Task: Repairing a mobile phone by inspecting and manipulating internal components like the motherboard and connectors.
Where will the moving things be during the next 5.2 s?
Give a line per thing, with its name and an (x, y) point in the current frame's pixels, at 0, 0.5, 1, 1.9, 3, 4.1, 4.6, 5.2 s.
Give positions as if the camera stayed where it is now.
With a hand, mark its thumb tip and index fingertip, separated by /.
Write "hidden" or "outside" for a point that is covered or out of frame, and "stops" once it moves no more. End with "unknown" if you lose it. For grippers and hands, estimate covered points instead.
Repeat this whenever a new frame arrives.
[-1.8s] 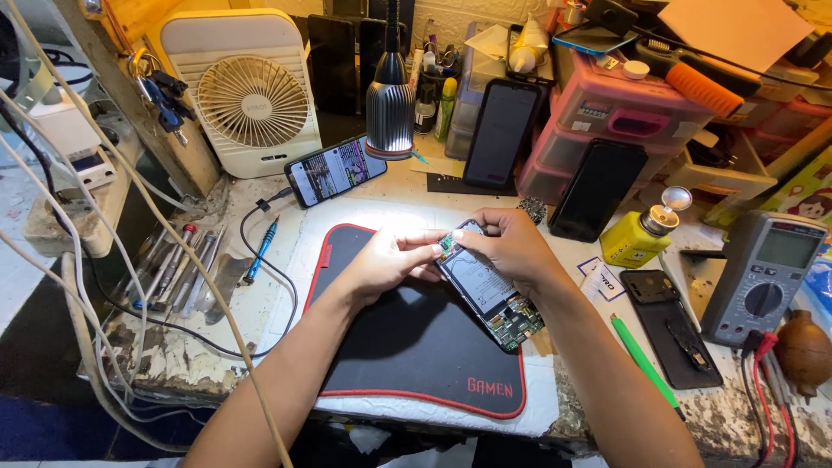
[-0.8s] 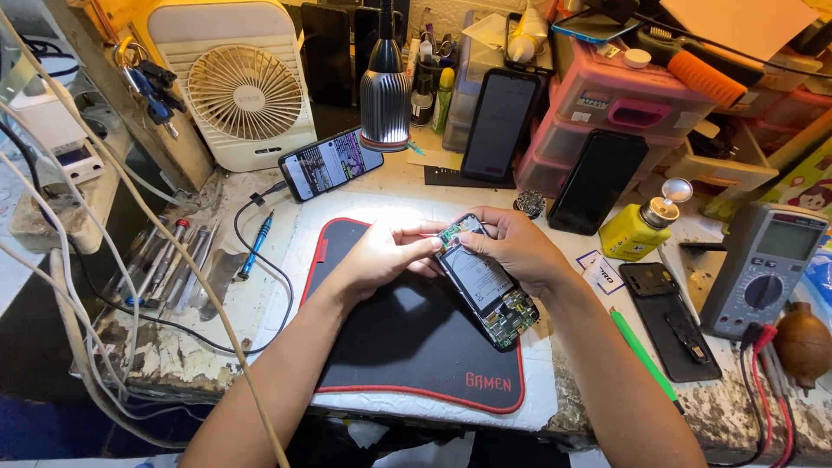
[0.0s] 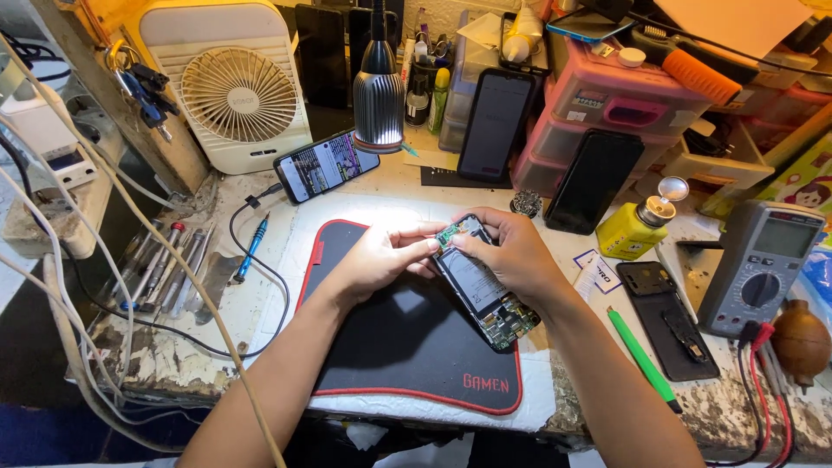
opened smartphone with exposed battery and circuit boards: (485, 282) (483, 282) (481, 283) (477, 282) (480, 273) (473, 270) (475, 241) (472, 240)
left hand: (438, 246)/(450, 226) (442, 243)/(449, 226) (436, 239)/(445, 231) (435, 237)/(446, 230) (437, 238)/(445, 223) (435, 229)/(438, 217) (423, 247)/(426, 212) (456, 254)/(461, 237)
right hand: (454, 241)/(452, 223) (462, 257)/(458, 204) (463, 258)/(457, 204) (462, 257)/(454, 204) (474, 249)/(472, 200) (474, 245)/(470, 207) (500, 243)/(507, 197) (541, 188)/(518, 179)

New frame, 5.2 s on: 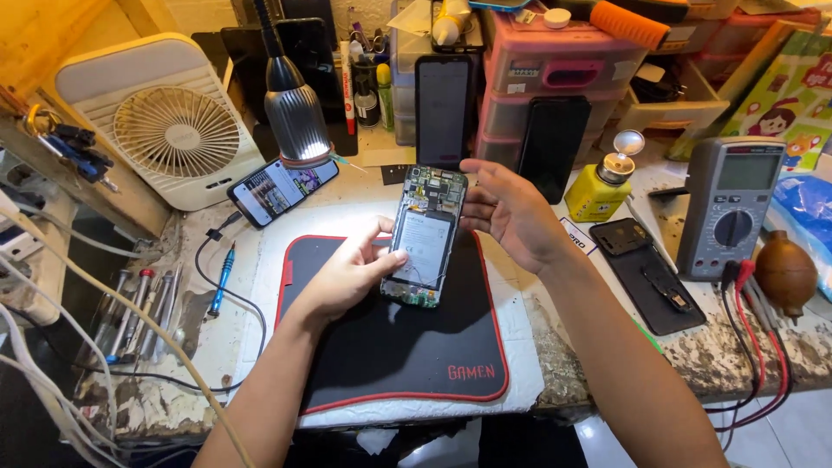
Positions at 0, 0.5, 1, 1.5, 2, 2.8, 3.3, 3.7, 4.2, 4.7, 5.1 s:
opened smartphone with exposed battery and circuit boards: (425, 235) (404, 209) (390, 206) (396, 208) (401, 212) (392, 207) (389, 205) (395, 199) (395, 198) (377, 190) (373, 189)
left hand: (411, 252)/(414, 234) (394, 239)/(393, 219) (395, 236)/(388, 211) (401, 246)/(389, 213) (404, 250)/(391, 216) (397, 242)/(384, 209) (397, 240)/(382, 205) (406, 264)/(381, 188) (411, 262)/(375, 179) (397, 244)/(360, 179) (396, 241)/(353, 181)
right hand: (481, 170)/(462, 165) (426, 217)/(409, 226) (420, 229)/(414, 255) (428, 235)/(425, 261) (426, 225)/(421, 258) (419, 257)/(409, 254) (419, 255)/(404, 243) (422, 250)/(407, 233) (420, 250)/(404, 232) (404, 253)/(391, 215) (406, 242)/(392, 216)

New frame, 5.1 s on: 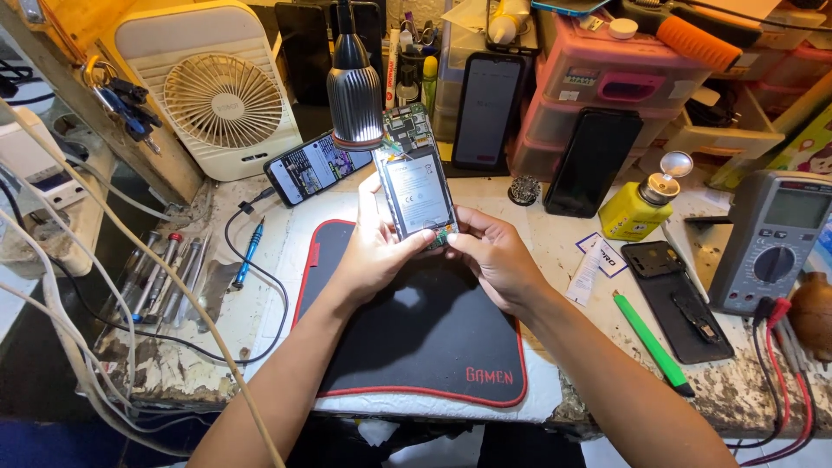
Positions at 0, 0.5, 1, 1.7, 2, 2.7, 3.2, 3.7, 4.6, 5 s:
opened smartphone with exposed battery and circuit boards: (415, 181) (412, 183) (407, 189) (402, 198) (400, 202) (417, 194) stops
left hand: (431, 235)/(394, 169) (431, 234)/(394, 175) (429, 233)/(391, 177) (418, 234)/(388, 191) (419, 236)/(390, 196) (426, 232)/(405, 177) (428, 233)/(401, 169) (422, 225)/(399, 171) (436, 256)/(396, 173) (429, 231)/(395, 170)
right hand: (442, 238)/(430, 210) (436, 235)/(431, 205) (457, 239)/(448, 207) (441, 242)/(434, 237) (440, 247)/(436, 241) (465, 233)/(444, 237) (461, 231)/(440, 217) (463, 239)/(441, 241) (463, 238)/(445, 244) (444, 246)/(439, 233)

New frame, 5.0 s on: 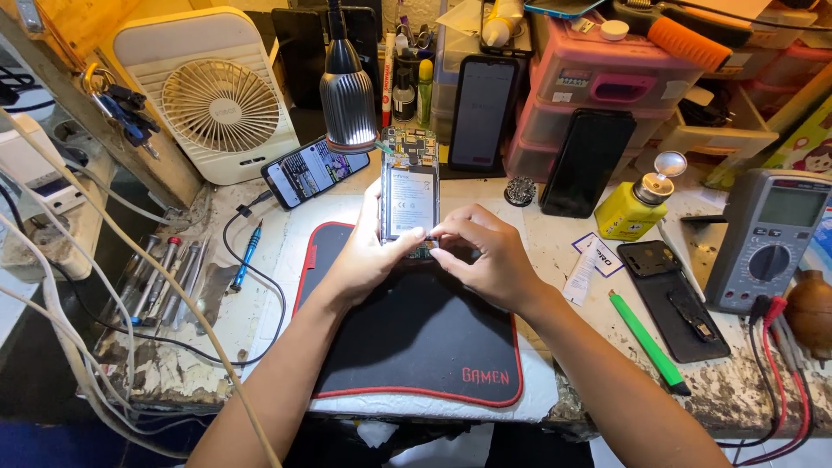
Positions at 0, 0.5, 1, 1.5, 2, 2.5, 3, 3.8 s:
opened smartphone with exposed battery and circuit boards: (411, 192) (416, 193) (416, 191) (419, 197) (416, 206) (411, 211) (414, 203) (413, 197)
left hand: (423, 233)/(390, 173) (420, 229)/(396, 172) (418, 246)/(397, 171) (417, 252)/(401, 177) (414, 252)/(406, 184) (408, 246)/(407, 191) (422, 245)/(400, 177) (420, 227)/(394, 171)
right hand: (438, 247)/(433, 235) (439, 237)/(439, 234) (441, 232)/(436, 224) (440, 228)/(438, 230) (437, 234)/(443, 238) (435, 241)/(435, 238) (427, 239)/(427, 239) (438, 239)/(436, 241)

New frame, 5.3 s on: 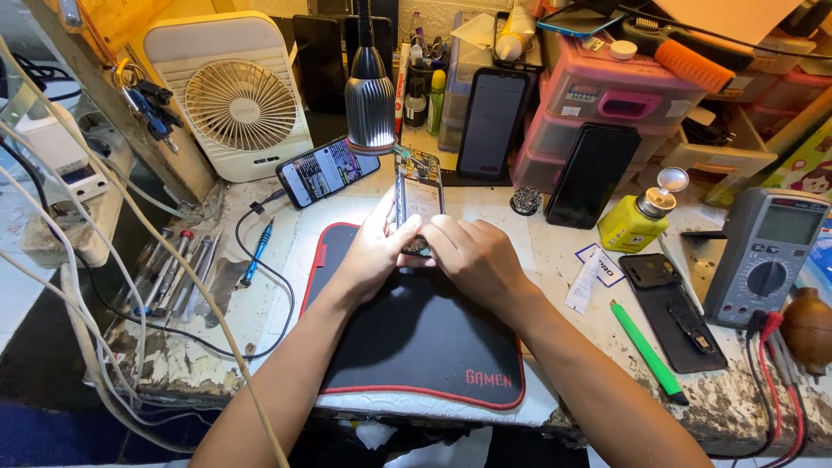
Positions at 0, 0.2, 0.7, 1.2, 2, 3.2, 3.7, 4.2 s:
opened smartphone with exposed battery and circuit boards: (419, 202) (419, 201) (416, 196) (413, 194) (438, 207) (443, 210) (436, 206) (435, 204)
left hand: (422, 217)/(408, 176) (421, 216)/(408, 175) (429, 228)/(404, 172) (430, 234)/(400, 173) (454, 264)/(420, 174) (455, 273)/(424, 179) (452, 265)/(419, 174) (449, 264)/(416, 173)
right hand: (426, 234)/(429, 233) (451, 222)/(447, 224) (441, 249)/(437, 249) (437, 258)/(424, 251) (463, 216)/(452, 222) (469, 209)/(462, 228) (455, 232)/(445, 219) (451, 240)/(443, 213)

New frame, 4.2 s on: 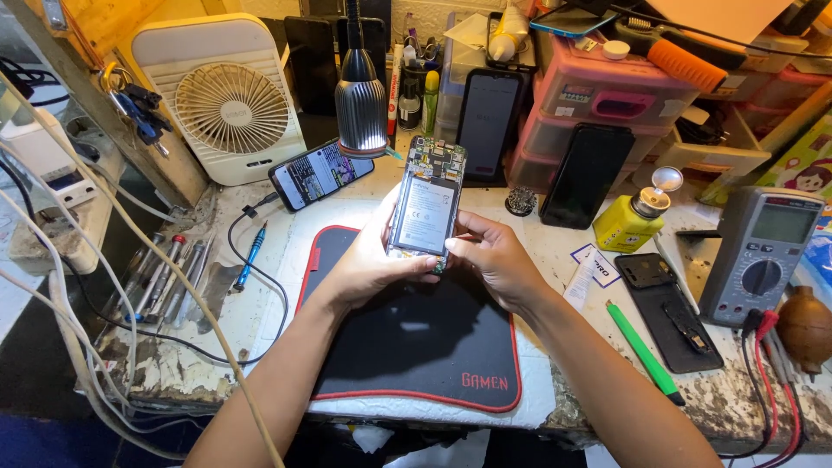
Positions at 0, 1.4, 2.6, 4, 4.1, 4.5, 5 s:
left hand: (441, 267)/(408, 176) (438, 260)/(411, 185) (435, 252)/(401, 181) (434, 258)/(405, 179) (433, 257)/(405, 179) (426, 258)/(404, 180) (431, 264)/(410, 180)
right hand: (444, 243)/(435, 215) (438, 259)/(439, 197) (436, 258)/(437, 193) (435, 252)/(440, 192) stops

